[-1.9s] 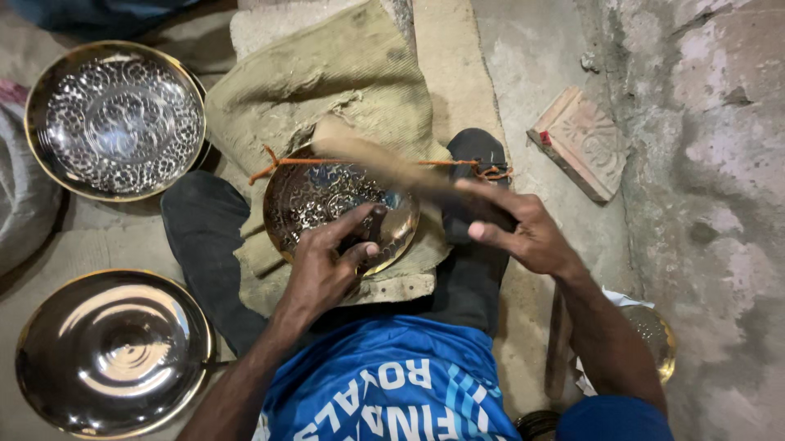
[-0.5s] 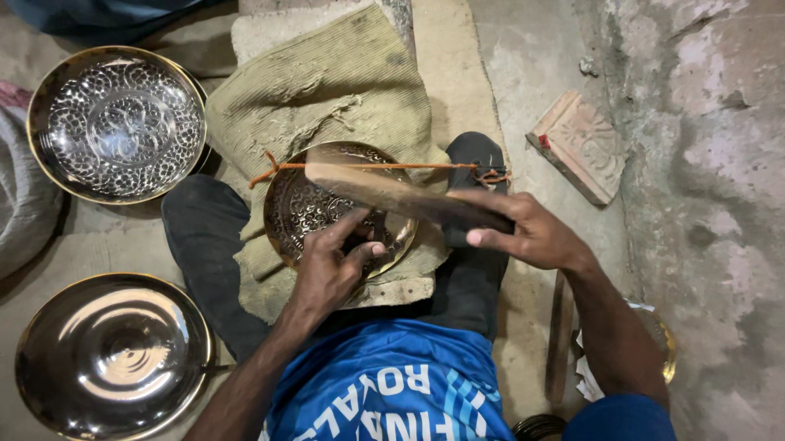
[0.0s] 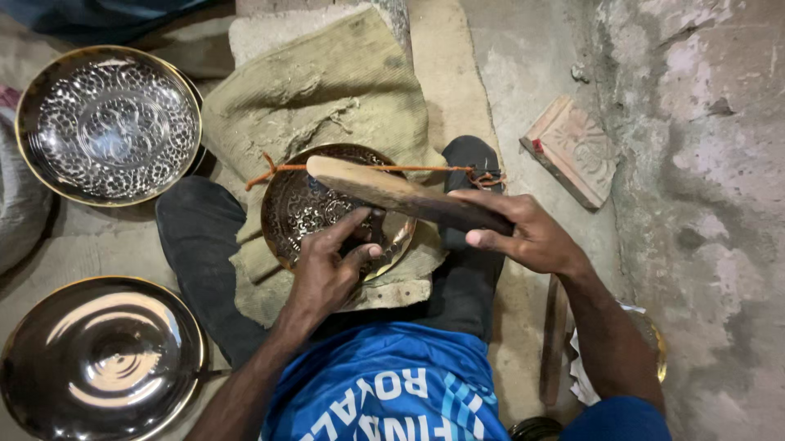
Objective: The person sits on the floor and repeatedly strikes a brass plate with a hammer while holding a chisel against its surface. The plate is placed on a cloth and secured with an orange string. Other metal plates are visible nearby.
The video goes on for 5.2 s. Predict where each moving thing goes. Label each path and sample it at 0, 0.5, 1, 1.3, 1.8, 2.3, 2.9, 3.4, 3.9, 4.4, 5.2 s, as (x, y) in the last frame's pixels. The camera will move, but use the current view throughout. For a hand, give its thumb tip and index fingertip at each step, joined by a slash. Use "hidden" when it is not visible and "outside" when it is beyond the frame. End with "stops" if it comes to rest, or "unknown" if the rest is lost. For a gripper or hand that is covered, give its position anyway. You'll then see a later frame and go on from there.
wooden mallet stick: (408, 197) (417, 193) (436, 176) (496, 177) (477, 146) (432, 166) (448, 133) (447, 184) (414, 194) (391, 197) (386, 189)
right hand: (465, 244)/(452, 199) (473, 243)/(463, 198) (482, 234)/(478, 187) (491, 248)/(492, 200) (463, 219)/(470, 196) (463, 218)/(463, 178) (453, 208)/(462, 155) (459, 221)/(446, 172) (468, 231)/(448, 190) (464, 236)/(449, 194) (433, 231)/(430, 197)

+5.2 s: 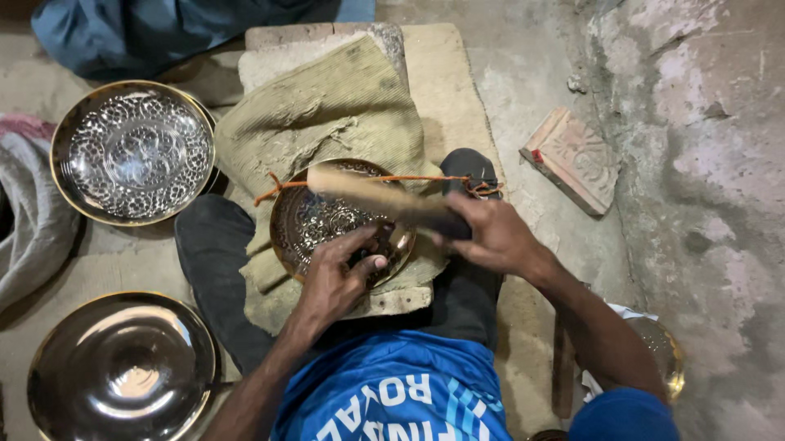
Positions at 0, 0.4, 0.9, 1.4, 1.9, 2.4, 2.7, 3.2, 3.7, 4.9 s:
wooden mallet stick: (390, 202) (396, 169) (428, 191) (408, 217) (415, 210) (413, 199) (438, 175) (445, 169) (437, 226) (444, 200)
right hand: (437, 242)/(434, 209) (410, 226)/(422, 206) (439, 254)/(450, 220) (465, 261)/(455, 227) (469, 256)/(465, 217) (469, 254)/(462, 209) (464, 239)/(467, 200) (467, 250)/(464, 205) (474, 271)/(461, 233) (483, 255)/(479, 214)

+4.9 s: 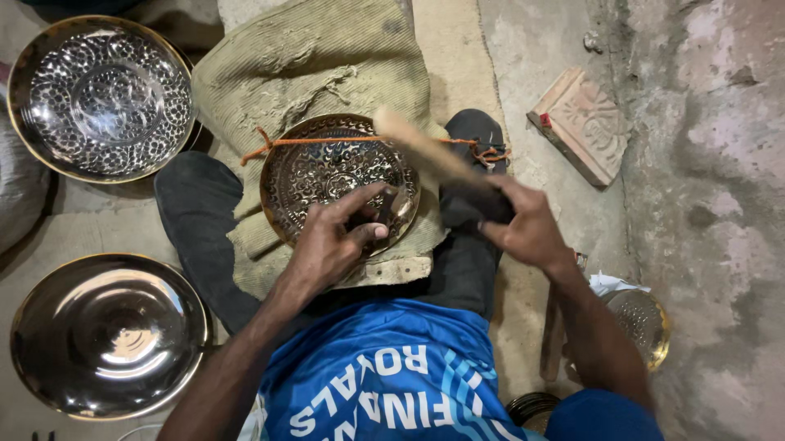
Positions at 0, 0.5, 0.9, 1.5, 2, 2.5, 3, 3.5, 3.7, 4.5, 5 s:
wooden mallet stick: (444, 165) (421, 173) (426, 161) (447, 120) (447, 116) (446, 152) (433, 180) (432, 152) (487, 91) (409, 162) (416, 159)
left hand: (384, 234)/(384, 188) (385, 235)/(386, 189) (382, 226)/(378, 182) (380, 226)/(373, 184) (379, 226)/(372, 183) (376, 227)/(371, 183) (380, 228)/(378, 186) (389, 224)/(382, 180) (384, 225)/(376, 181) (384, 218)/(374, 177) (385, 218)/(375, 174)
right hand: (481, 224)/(480, 182) (485, 224)/(470, 182) (487, 211)/(471, 167) (465, 194)/(475, 130) (471, 206)/(464, 156) (472, 214)/(469, 154) (478, 223)/(451, 176) (481, 202)/(478, 157) (475, 181)/(474, 143) (487, 192)/(465, 152) (490, 195)/(474, 158)

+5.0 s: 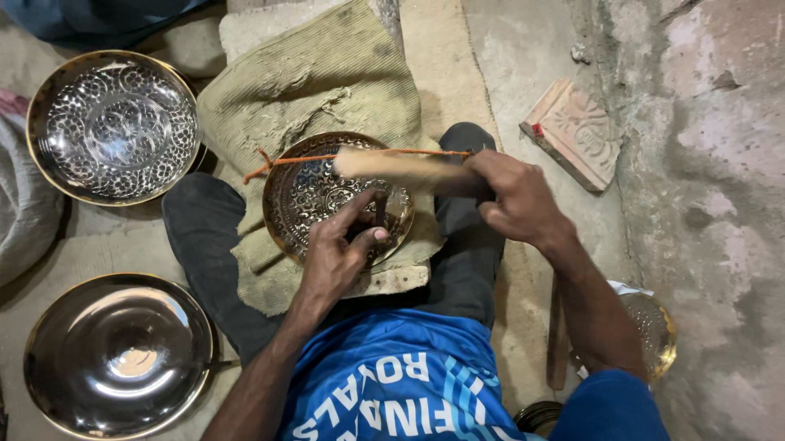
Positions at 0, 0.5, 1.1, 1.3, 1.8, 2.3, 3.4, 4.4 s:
wooden mallet stick: (413, 172) (412, 181) (412, 188) (457, 150) (420, 194) (415, 179) (447, 163) (410, 186)
left hand: (385, 230)/(374, 188) (386, 233)/(375, 193) (388, 233)/(380, 197) (384, 238)/(380, 197) (384, 238)/(386, 210) (392, 233)/(388, 211) (388, 230)/(377, 188) (391, 230)/(382, 207)
right hand: (487, 204)/(470, 169) (482, 215)/(463, 178) (487, 224)/(467, 183) (472, 215)/(470, 164) (482, 233)/(470, 190) (486, 196)/(466, 162) (478, 198)/(464, 156) (487, 211)/(472, 178)

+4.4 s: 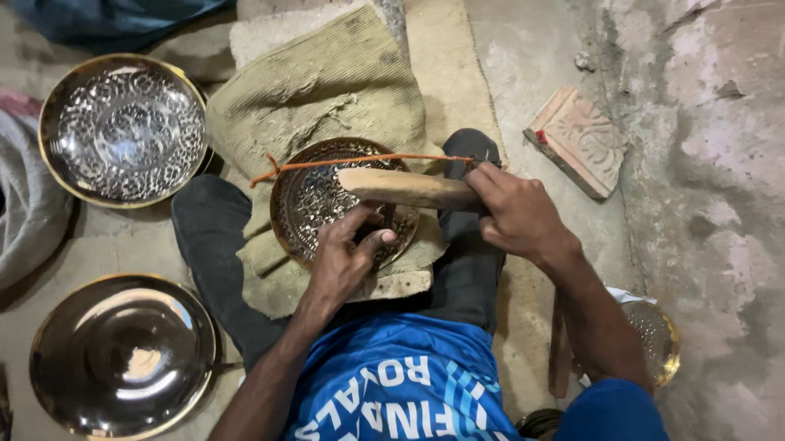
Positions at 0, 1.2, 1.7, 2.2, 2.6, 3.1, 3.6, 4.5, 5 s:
wooden mallet stick: (413, 190) (500, 209) (504, 223) (526, 220) (578, 230) (507, 240) (501, 221) (475, 204) (492, 238)
small metal chisel: (388, 217) (269, 211) (418, 225) (437, 250) (439, 252) (435, 247) (431, 234) (405, 227) (414, 240)
left hand: (394, 234)/(385, 211) (287, 228)/(266, 193) (416, 252)/(435, 216) (423, 267)/(455, 245) (427, 266)/(455, 248) (424, 257)/(459, 228) (418, 250)/(441, 224) (410, 249)/(419, 211) (408, 259)/(436, 232)
right hand: (490, 216)/(476, 183) (478, 250)/(487, 223) (497, 272)/(515, 242) (557, 257)/(565, 230) (559, 248)/(571, 223) (562, 256)/(550, 228) (558, 238)/(541, 211) (540, 223)/(522, 196) (538, 257)/(532, 234)

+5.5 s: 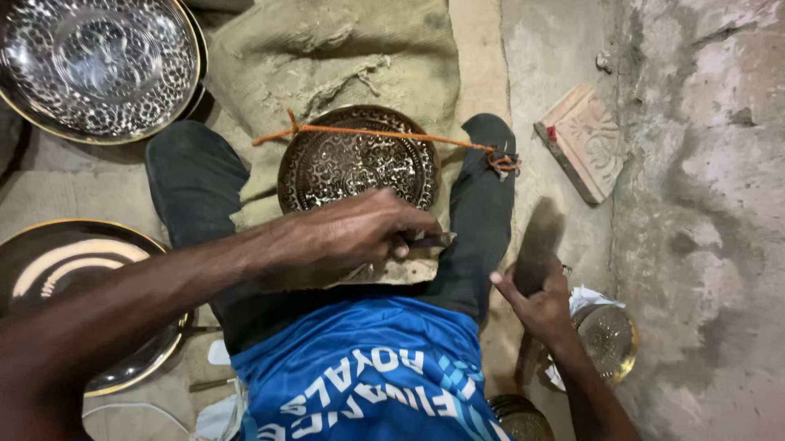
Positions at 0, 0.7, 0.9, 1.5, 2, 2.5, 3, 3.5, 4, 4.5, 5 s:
wooden mallet stick: (540, 247) (477, 234) (488, 219) (519, 225) (470, 284) (500, 291) (463, 285) (462, 263) (490, 217) (484, 221) (510, 184)
small metal chisel: (432, 240) (414, 224) (410, 224) (406, 227) (413, 256) (413, 253) (408, 248) (396, 233) (386, 217) (391, 193) (435, 210)
left hand: (389, 245)/(429, 240) (392, 243)/(425, 215) (399, 242)/(425, 207) (395, 249)/(417, 217) (398, 260)/(400, 269) (392, 263)/(403, 253) (389, 255)/(399, 249) (376, 244)/(408, 228) (362, 234)/(387, 212) (386, 221)/(400, 172) (428, 227)/(455, 200)
right hand: (497, 276)/(516, 272) (490, 269)/(503, 247) (487, 258)/(495, 240) (489, 263)/(507, 240) (467, 314)/(484, 285) (473, 315)/(489, 302) (457, 330)/(473, 308) (459, 317)/(470, 287) (480, 277)/(488, 228) (481, 269)/(497, 231) (560, 207)/(559, 183)

